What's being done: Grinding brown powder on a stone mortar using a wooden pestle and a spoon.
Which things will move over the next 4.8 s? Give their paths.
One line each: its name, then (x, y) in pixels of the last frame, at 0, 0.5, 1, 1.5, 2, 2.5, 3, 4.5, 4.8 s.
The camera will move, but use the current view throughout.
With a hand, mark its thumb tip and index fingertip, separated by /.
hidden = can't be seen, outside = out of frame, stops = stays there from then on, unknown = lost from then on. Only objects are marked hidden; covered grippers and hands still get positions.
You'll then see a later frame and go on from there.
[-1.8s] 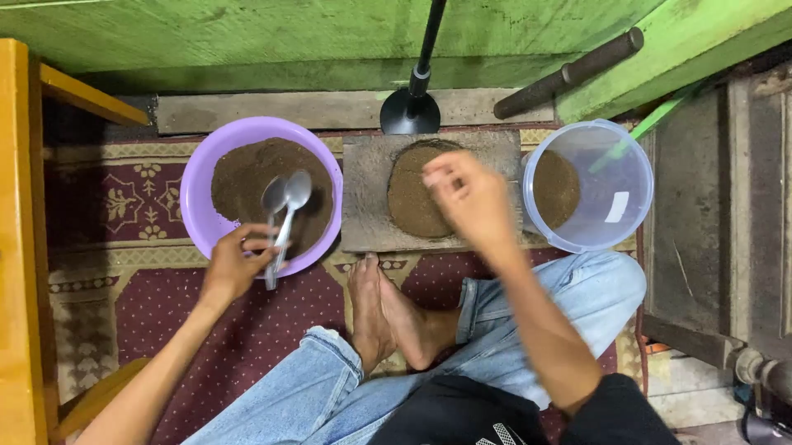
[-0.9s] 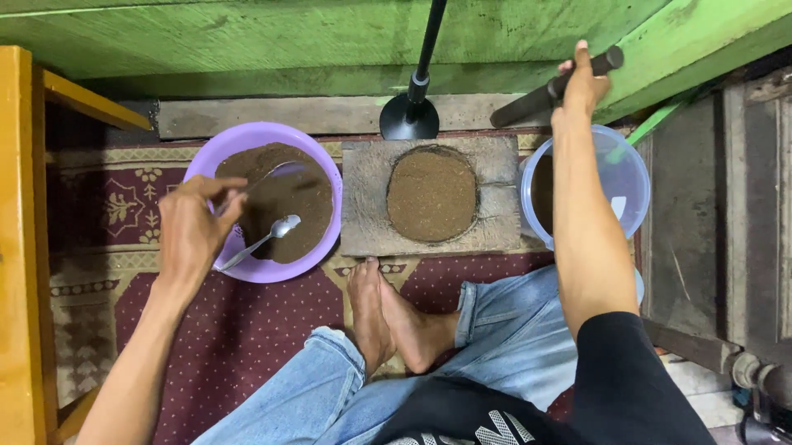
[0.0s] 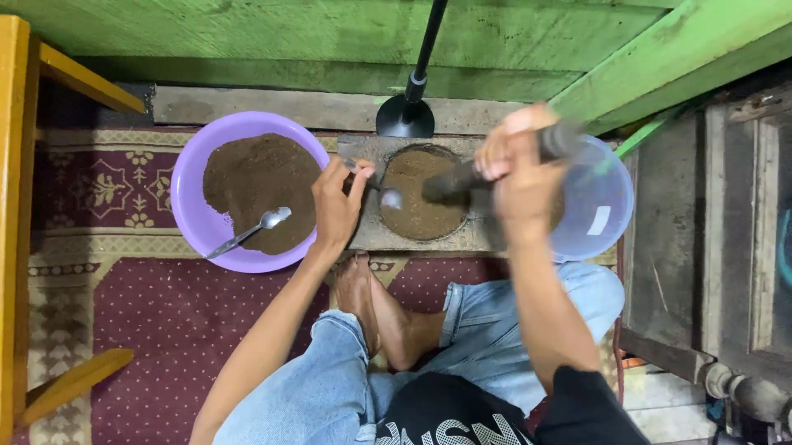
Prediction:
dark wooden pestle: (497, 167) (467, 185) (475, 165) (504, 162) (469, 161) (448, 161) (503, 171) (514, 226) (462, 227)
metal spoon: (371, 184) (371, 174) (383, 171) (373, 170) (382, 172) (380, 202) (396, 203) (394, 172) (416, 167)
left hand: (373, 169)/(372, 166) (362, 160)/(372, 169) (372, 158)/(380, 158) (361, 158)/(373, 167) (378, 171)/(390, 168) (368, 203)/(379, 199) (387, 195)/(388, 197) (383, 160)/(386, 151) (407, 153)/(405, 154)
right hand: (515, 119)/(512, 160) (464, 143)/(466, 181) (459, 128)/(464, 164) (496, 125)/(496, 166) (454, 132)/(459, 165) (431, 135)/(440, 170) (489, 139)/(496, 177) (501, 200)/(511, 240) (443, 205)/(455, 239)

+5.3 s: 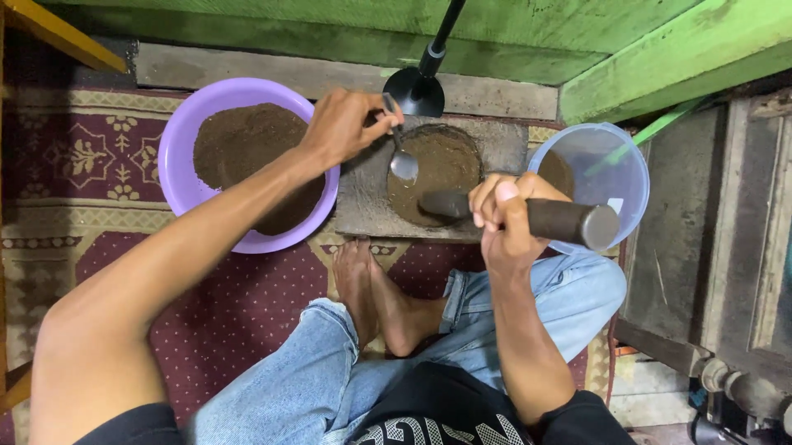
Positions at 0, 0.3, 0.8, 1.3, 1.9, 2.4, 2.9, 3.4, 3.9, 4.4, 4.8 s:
dark wooden pestle: (511, 215) (441, 200) (557, 192) (516, 183) (514, 206) (539, 199) (482, 202) (526, 225) (508, 222) (486, 220) (512, 204)
metal spoon: (397, 138) (410, 140) (409, 139) (409, 141) (423, 150) (409, 153) (419, 159) (410, 171) (406, 167) (403, 175) (392, 167)
left hand: (389, 126)/(385, 124) (405, 128)/(402, 127) (402, 122)/(400, 125) (395, 117)/(398, 119) (413, 135)/(419, 134) (400, 141)/(403, 136) (414, 146)/(410, 148) (398, 156)/(398, 154) (394, 152)/(399, 147) (391, 159)/(387, 161) (376, 152)/(382, 147)
right hand: (499, 184)/(506, 226) (407, 180)/(416, 214) (552, 158)/(551, 199) (507, 153)/(506, 188) (506, 179)/(508, 215) (533, 169)/(535, 210) (467, 177)/(472, 213) (507, 197)/(514, 239) (494, 196)/(497, 232) (467, 196)/(470, 231) (499, 180)/(501, 213)

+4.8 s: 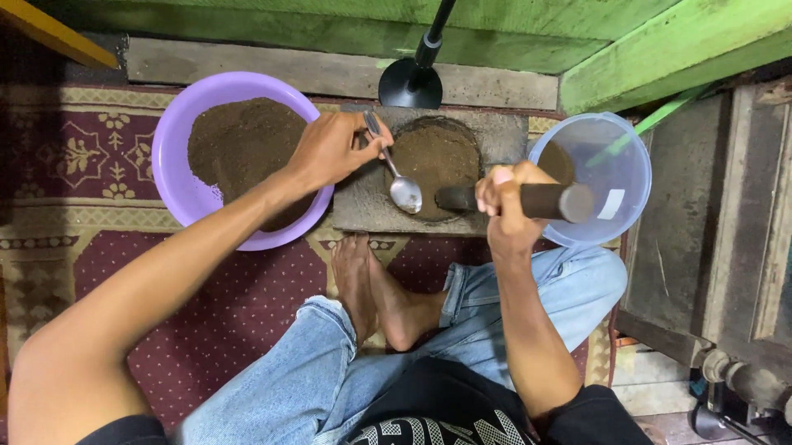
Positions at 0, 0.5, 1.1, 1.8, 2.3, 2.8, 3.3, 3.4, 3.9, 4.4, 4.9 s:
dark wooden pestle: (511, 199) (477, 218) (535, 182) (547, 169) (523, 167) (509, 133) (527, 146) (534, 140) (503, 126) (468, 118) (490, 117)
metal spoon: (389, 162) (391, 161) (397, 142) (413, 139) (407, 129) (409, 136) (396, 129) (396, 132) (397, 136) (398, 159) (384, 165)
left hand: (372, 147)/(379, 141) (378, 148)/(378, 146) (383, 127)/(386, 122) (403, 122)/(397, 127) (389, 111)/(390, 111) (398, 123)/(398, 121) (383, 111)/(380, 116) (388, 112)/(381, 119) (381, 122)/(387, 118) (386, 148)/(388, 147) (368, 154)/(372, 150)
right hand: (497, 174)/(500, 208) (457, 196)/(463, 232) (526, 150)/(527, 186) (543, 133)/(539, 173) (515, 133)/(515, 171) (498, 99)/(498, 135) (518, 110)/(514, 148) (523, 102)/(523, 144) (493, 92)/(496, 128) (449, 87)/(450, 122) (469, 81)/(472, 125)

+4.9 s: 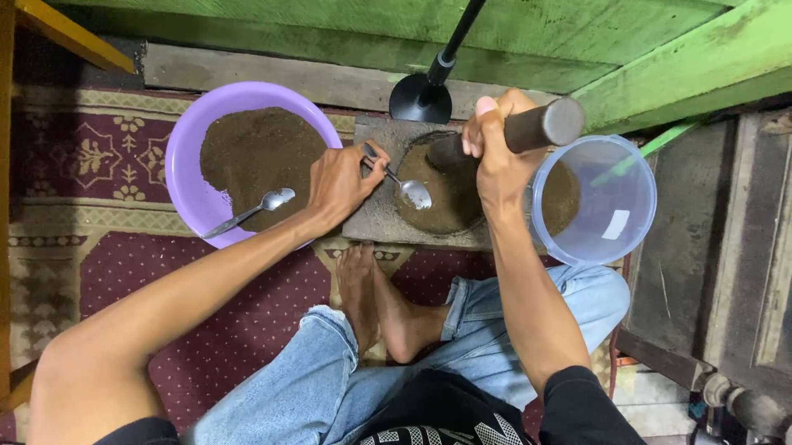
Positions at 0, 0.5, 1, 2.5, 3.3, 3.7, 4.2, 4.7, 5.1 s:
dark wooden pestle: (501, 136) (478, 142) (436, 158) (508, 190) (496, 188) (450, 176) (457, 200) (484, 211) (449, 237)
metal spoon: (394, 177) (398, 185) (397, 193) (401, 144) (405, 145) (398, 139) (394, 151) (402, 157) (403, 158)
left hand: (379, 166)/(382, 162) (384, 175)/(388, 171) (386, 186)/(390, 186) (391, 135)/(393, 131) (391, 132)/(399, 130) (384, 136)/(391, 130) (379, 142)/(384, 138) (386, 151)/(391, 144) (390, 149)/(395, 144)
right hand: (483, 101)/(484, 143) (458, 112)/(459, 147) (402, 140)/(412, 171) (482, 166)/(495, 202) (468, 159)/(475, 202) (415, 161)/(420, 191) (423, 179)/(431, 212) (452, 180)/(462, 226) (417, 205)/(432, 240)

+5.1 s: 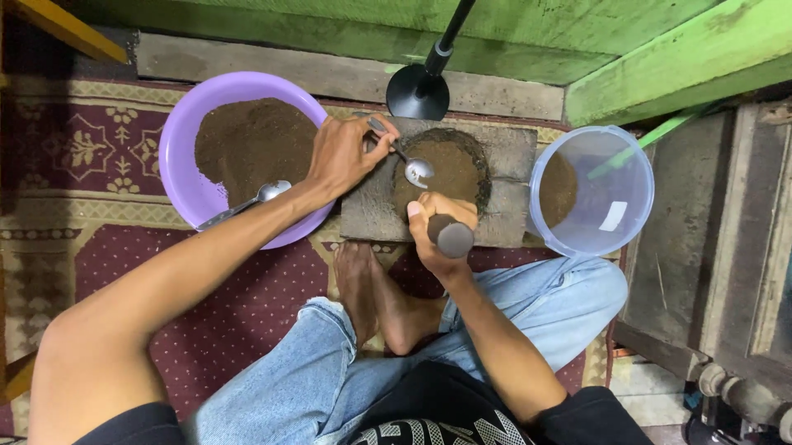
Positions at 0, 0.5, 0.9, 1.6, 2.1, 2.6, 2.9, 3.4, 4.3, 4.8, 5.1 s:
dark wooden pestle: (445, 230) (514, 226) (479, 221) (504, 209) (544, 210) (542, 189) (547, 172) (546, 171) (553, 165) (533, 143) (503, 129)
metal spoon: (398, 151) (402, 142) (417, 145) (414, 148) (406, 141) (404, 160) (405, 164) (420, 152) (412, 182) (394, 179) (398, 183)
left hand: (386, 142)/(390, 137) (388, 130)/(393, 128) (400, 129)/(408, 130) (399, 134)/(404, 132) (394, 126)/(397, 127) (392, 147)/(399, 144) (393, 152)/(399, 148) (407, 137)/(413, 135) (412, 178)/(413, 176) (382, 171)/(389, 167) (386, 173)/(393, 172)
right hand: (413, 199)/(428, 234) (499, 196)/(505, 235) (463, 197)/(466, 232) (491, 183)/(495, 219) (540, 180)/(535, 214) (541, 158)/(541, 189) (540, 138)/(535, 169) (548, 137)/(542, 171) (547, 130)/(544, 170) (530, 110)/(529, 146) (500, 100)/(502, 131)

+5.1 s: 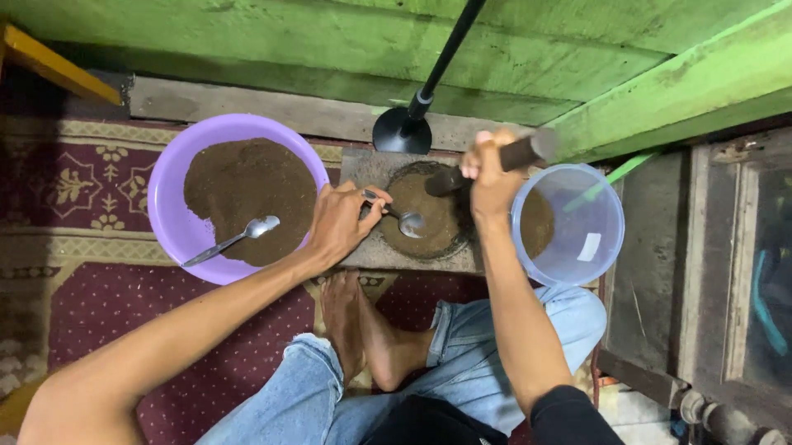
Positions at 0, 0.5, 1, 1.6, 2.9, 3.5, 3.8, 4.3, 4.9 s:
dark wooden pestle: (489, 162) (496, 159) (470, 156) (433, 151) (422, 171) (515, 172) (475, 182) (535, 185) (532, 195)
metal spoon: (391, 211) (386, 205) (387, 206) (382, 211) (384, 216) (387, 194) (384, 189) (390, 171) (398, 174)
left hand: (379, 203)/(386, 201) (372, 199)/(378, 197) (372, 202)/(378, 199) (367, 202)/(371, 205) (373, 212)/(376, 210) (377, 185)/(378, 182) (373, 181)/(376, 178) (380, 159)/(383, 158) (388, 158)/(383, 167)
right hand: (485, 136)/(488, 163) (487, 125)/(491, 167) (457, 126)/(462, 158) (412, 125)/(412, 159) (391, 163)/(403, 165) (496, 137)/(501, 177) (463, 154)/(466, 186) (530, 151)/(530, 182) (528, 161)/(526, 194)

